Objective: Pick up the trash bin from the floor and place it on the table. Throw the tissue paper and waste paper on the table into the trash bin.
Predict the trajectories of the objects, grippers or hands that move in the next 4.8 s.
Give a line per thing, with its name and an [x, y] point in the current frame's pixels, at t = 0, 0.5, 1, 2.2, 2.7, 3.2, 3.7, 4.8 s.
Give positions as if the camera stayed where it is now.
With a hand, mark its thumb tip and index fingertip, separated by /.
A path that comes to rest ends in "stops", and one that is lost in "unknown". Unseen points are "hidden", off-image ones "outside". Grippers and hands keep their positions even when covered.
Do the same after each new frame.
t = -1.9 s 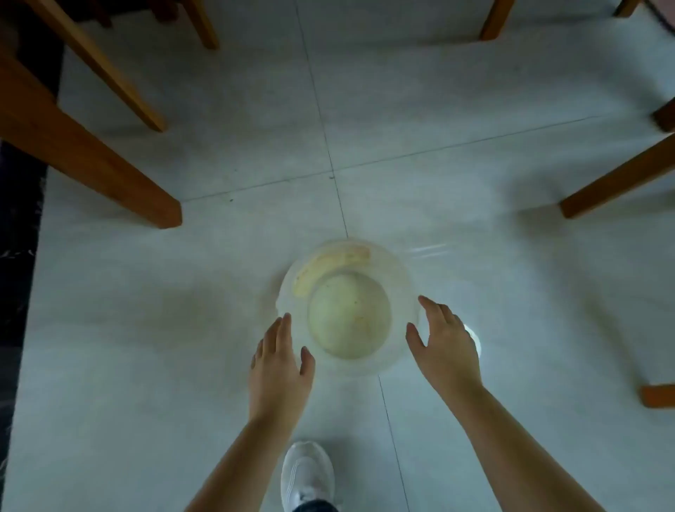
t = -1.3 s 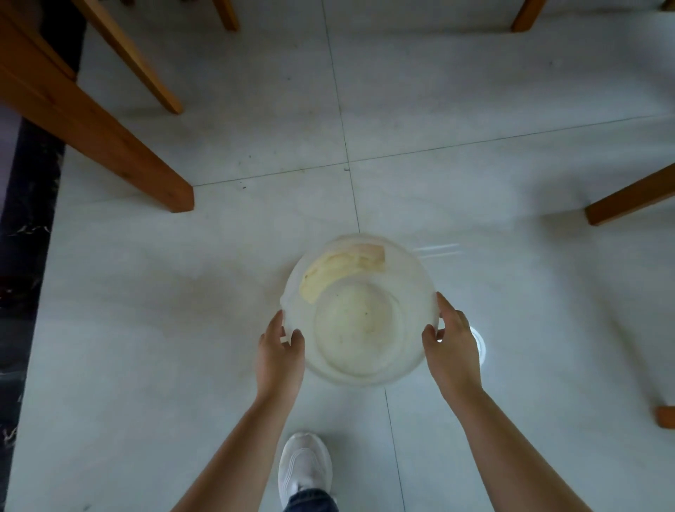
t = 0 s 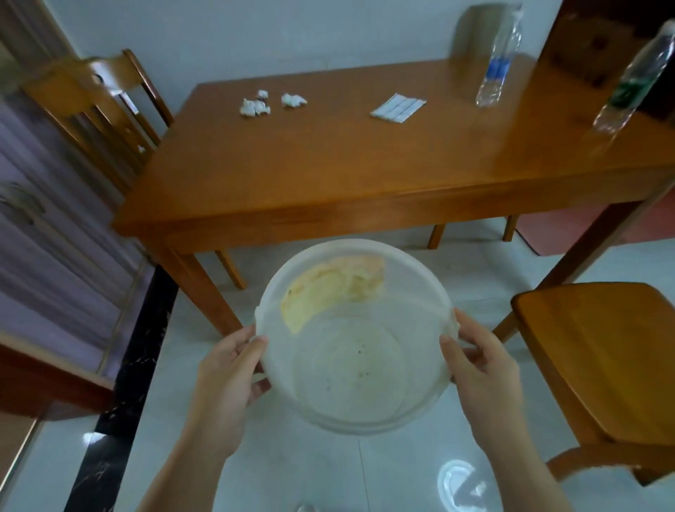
translucent plastic trash bin: [355, 337] [345, 198] [322, 107] [316, 27] [309, 21] [319, 33] [320, 34] [279, 32]
folded white grid-patterned paper: [399, 108] [399, 108] [399, 108] [399, 108] [399, 108] [398, 112] [399, 114] [335, 31]
left hand: [262, 333]/[269, 321] [222, 169]/[236, 170] [221, 61]/[230, 74] outside outside [292, 8]/[285, 8] [292, 10]/[286, 7] [245, 4]/[238, 6]
right hand: [444, 334]/[445, 305] [475, 171]/[483, 141] [433, 73]/[447, 56] [369, 27]/[372, 17] [373, 61]/[375, 60] [388, 116]/[392, 111] [390, 121]/[391, 120] [346, 20]/[343, 15]

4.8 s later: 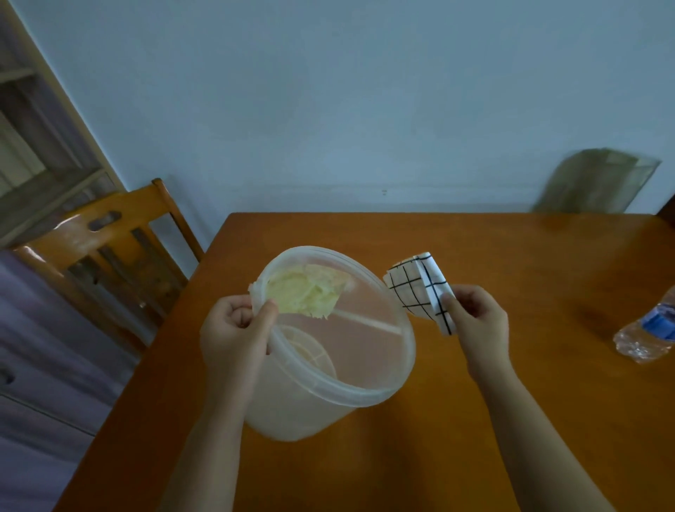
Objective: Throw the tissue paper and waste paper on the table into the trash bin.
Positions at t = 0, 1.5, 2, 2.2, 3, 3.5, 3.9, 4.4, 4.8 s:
translucent plastic trash bin: [327, 342] [202, 274] [220, 267] [217, 272] [114, 312] [88, 311] [87, 282] outside outside
folded white grid-patterned paper: [421, 289] [230, 298] [240, 287] [235, 293] [132, 341] [117, 344] [106, 309] outside outside
crumpled white tissue: [336, 282] [336, 282] [332, 286] [331, 300] [241, 302] [139, 331] [91, 285] outside outside
left hand: [272, 300]/[261, 298] [176, 240]/[162, 242] [196, 236]/[183, 238] [192, 241]/[179, 243] [95, 276]/[86, 272] [75, 276]/[64, 273] [61, 254]/[52, 249] outside outside
right hand: [444, 294]/[441, 293] [319, 284]/[323, 272] [329, 291]/[334, 279] [330, 303]/[334, 295] [237, 307]/[241, 298] [147, 311]/[150, 298] [154, 281]/[158, 267] [65, 312]/[81, 295] [67, 320]/[91, 297]

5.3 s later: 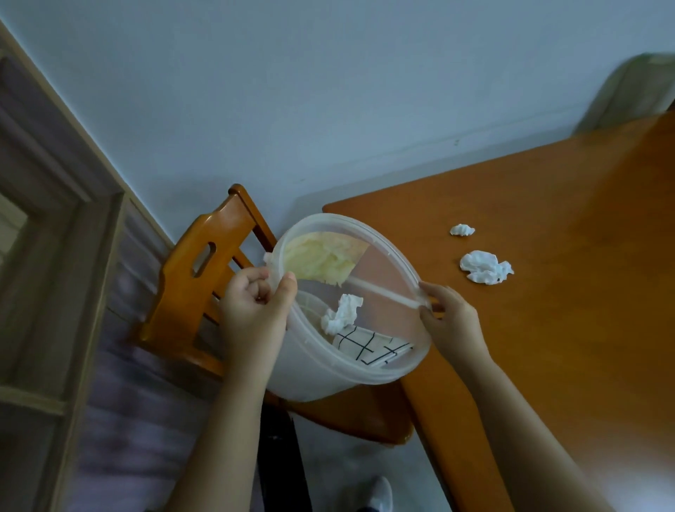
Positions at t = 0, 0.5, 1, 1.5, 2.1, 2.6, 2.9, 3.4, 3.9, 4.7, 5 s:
translucent plastic trash bin: [343, 308] [350, 232] [374, 181] [404, 173] [409, 186] [398, 181] [394, 170] [409, 166] [406, 181] [398, 187] [409, 184]
folded white grid-patterned paper: [369, 346] [366, 264] [381, 204] [411, 195] [415, 212] [409, 209] [408, 196] [419, 190] [416, 208] [408, 215] [417, 212]
crumpled white tissue: [342, 315] [348, 236] [369, 182] [399, 174] [405, 188] [393, 181] hidden hidden hidden hidden hidden
large crumpled white tissue: [479, 264] [479, 264] [477, 265] [472, 282] [485, 223] [397, 213] [390, 200] [401, 196] [402, 211] [390, 215] [401, 212]
small crumpled white tissue: [462, 230] [462, 230] [462, 230] [462, 230] [462, 230] [462, 230] [462, 230] [460, 241] [489, 213] [404, 206] [415, 204]
crumpled white tissue: [498, 272] [498, 272] [498, 272] [498, 272] [498, 272] [498, 272] [498, 272] [498, 272] [498, 272] [485, 272] [478, 285]
left hand: [289, 273]/[276, 270] [313, 187]/[304, 185] [352, 148]/[343, 148] [386, 141]/[378, 140] [387, 151]/[381, 146] [380, 145]/[369, 144] [381, 137]/[369, 138] [389, 136]/[381, 134] [385, 144]/[374, 145] [374, 151]/[364, 150] [379, 152]/[374, 147]
right hand: [421, 305]/[418, 279] [419, 247]/[421, 227] [471, 249]/[484, 238] [486, 264]/[485, 264] [493, 199]/[494, 192] [441, 195]/[446, 186] [467, 218]/[473, 212] [462, 236]/[463, 235] [485, 208]/[490, 205] [481, 250]/[493, 244] [473, 264]/[485, 259]

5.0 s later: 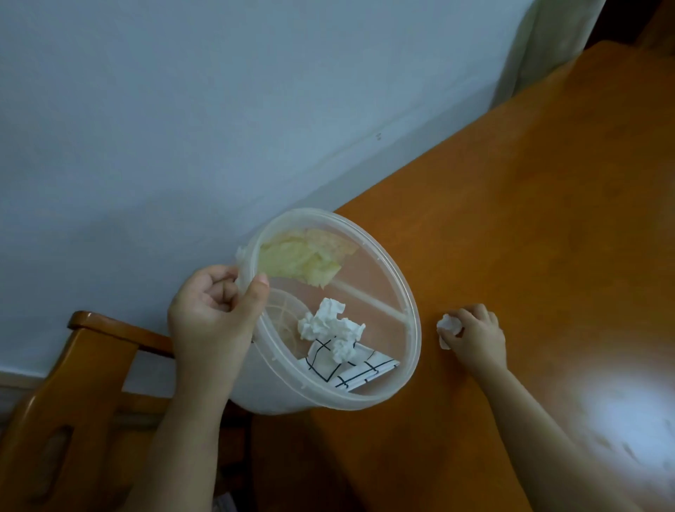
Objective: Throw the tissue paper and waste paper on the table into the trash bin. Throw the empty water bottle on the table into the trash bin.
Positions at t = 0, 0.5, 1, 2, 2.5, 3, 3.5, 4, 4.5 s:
translucent plastic trash bin: [325, 314] [341, 331] [366, 428] hidden hidden hidden hidden outside outside
folded white grid-patterned paper: [350, 367] [366, 391] outside hidden hidden hidden hidden outside outside
large crumpled white tissue: [329, 323] [347, 341] [380, 442] hidden hidden hidden hidden hidden hidden
small crumpled white tissue: [343, 347] [361, 370] [379, 489] hidden hidden hidden hidden hidden hidden
crumpled white tissue: [449, 328] [471, 344] [466, 461] hidden hidden hidden hidden hidden hidden
left hand: [260, 272]/[248, 270] [276, 285]/[263, 281] [297, 351]/[291, 343] unknown
right hand: [441, 325]/[452, 310] [467, 332]/[473, 332] [428, 420]/[436, 383] unknown

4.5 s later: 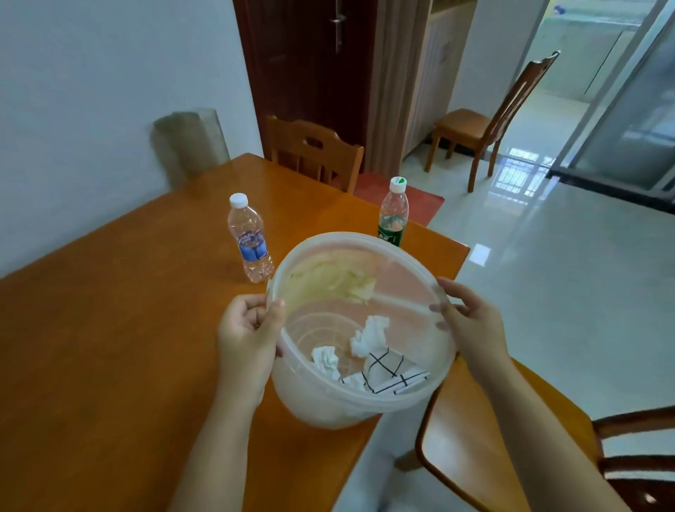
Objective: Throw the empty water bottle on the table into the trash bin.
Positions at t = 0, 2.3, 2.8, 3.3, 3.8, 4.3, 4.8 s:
translucent plastic trash bin: [360, 330] [292, 302] [237, 331] [187, 336] [161, 314] [158, 311] [169, 329]
folded white grid-patterned paper: [388, 375] [325, 321] [274, 356] [232, 347] [205, 321] [202, 320] [214, 335]
green-label water bottle: [392, 219] [333, 225] [279, 311] [225, 315] [197, 297] [195, 297] [206, 308]
blue-label water bottle: [251, 240] [251, 240] [251, 240] [251, 240] [251, 240] [248, 240] [209, 197]
left hand: [279, 295]/[276, 298] [226, 282]/[217, 282] [165, 321]/[152, 323] [105, 336]/[89, 341] [77, 317]/[59, 325] [76, 319]/[60, 323] [75, 330]/[60, 338]
right hand: [437, 296]/[433, 272] [366, 199]/[370, 192] [289, 280]/[301, 261] [245, 271]/[257, 243] [228, 215]/[249, 184] [234, 215]/[242, 202] [226, 165]/[240, 157]

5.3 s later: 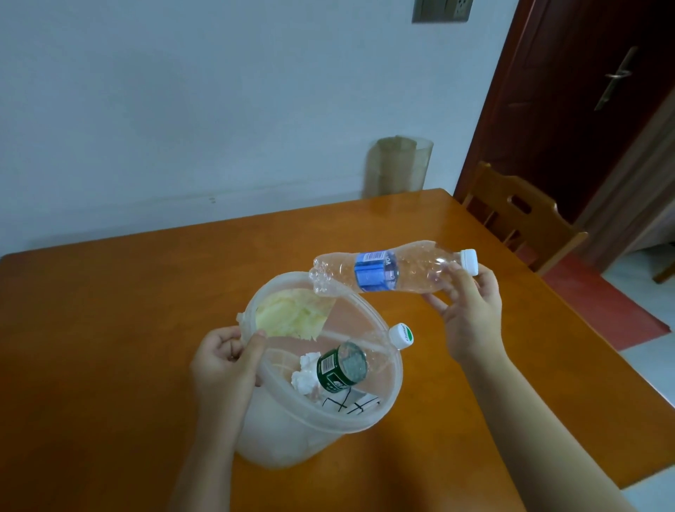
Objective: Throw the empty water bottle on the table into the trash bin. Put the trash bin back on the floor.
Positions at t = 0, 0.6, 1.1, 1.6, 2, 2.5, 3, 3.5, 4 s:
translucent plastic trash bin: [316, 367] [330, 428] outside outside outside outside outside outside outside
folded white grid-patterned paper: [349, 402] [372, 494] outside outside outside outside outside outside outside
green-label water bottle: [351, 363] [373, 448] outside outside outside outside outside outside outside
blue-label water bottle: [392, 270] [374, 372] [409, 476] outside outside outside outside outside outside
left hand: [258, 329]/[248, 326] [253, 391]/[247, 391] [260, 490]/[258, 496] outside outside outside outside outside outside
right hand: [450, 260]/[454, 257] [422, 347]/[430, 336] [474, 452]/[473, 409] outside outside outside outside outside outside

